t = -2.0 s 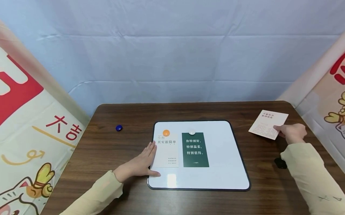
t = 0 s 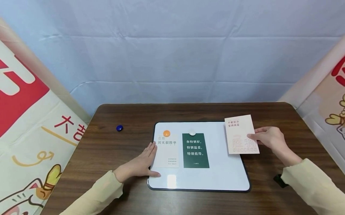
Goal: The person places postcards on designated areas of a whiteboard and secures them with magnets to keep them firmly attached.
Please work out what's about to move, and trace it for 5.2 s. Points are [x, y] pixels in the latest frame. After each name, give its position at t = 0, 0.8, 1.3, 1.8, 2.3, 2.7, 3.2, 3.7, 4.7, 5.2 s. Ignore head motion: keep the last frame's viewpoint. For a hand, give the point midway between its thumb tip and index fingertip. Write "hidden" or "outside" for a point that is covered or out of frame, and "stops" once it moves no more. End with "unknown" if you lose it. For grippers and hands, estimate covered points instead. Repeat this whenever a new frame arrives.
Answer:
pale pink postcard with red text: [241, 135] [233, 143] [227, 147] [224, 149] stops
right hand: [254, 135] [245, 143] [239, 146] [237, 148] [237, 152] [238, 152] [238, 146] [237, 152] [238, 158] unknown

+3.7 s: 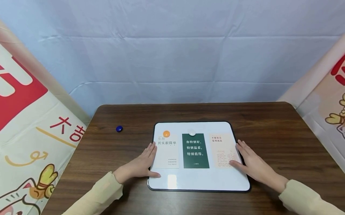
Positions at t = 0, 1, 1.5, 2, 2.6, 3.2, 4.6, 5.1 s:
round blue magnet: [119, 129] [119, 129] [119, 129] hidden hidden [121, 128] [132, 127] [142, 124]

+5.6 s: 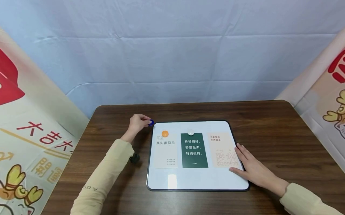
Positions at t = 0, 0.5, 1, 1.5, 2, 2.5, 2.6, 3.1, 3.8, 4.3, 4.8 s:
round blue magnet: [151, 123] [162, 122] [175, 121] [189, 123] [199, 124] [208, 126] [209, 127] [215, 128] [220, 131] stops
left hand: [154, 121] [166, 119] [180, 120] [193, 121] [203, 122] [212, 124] [214, 124] [220, 125] [224, 128] [223, 129] unknown

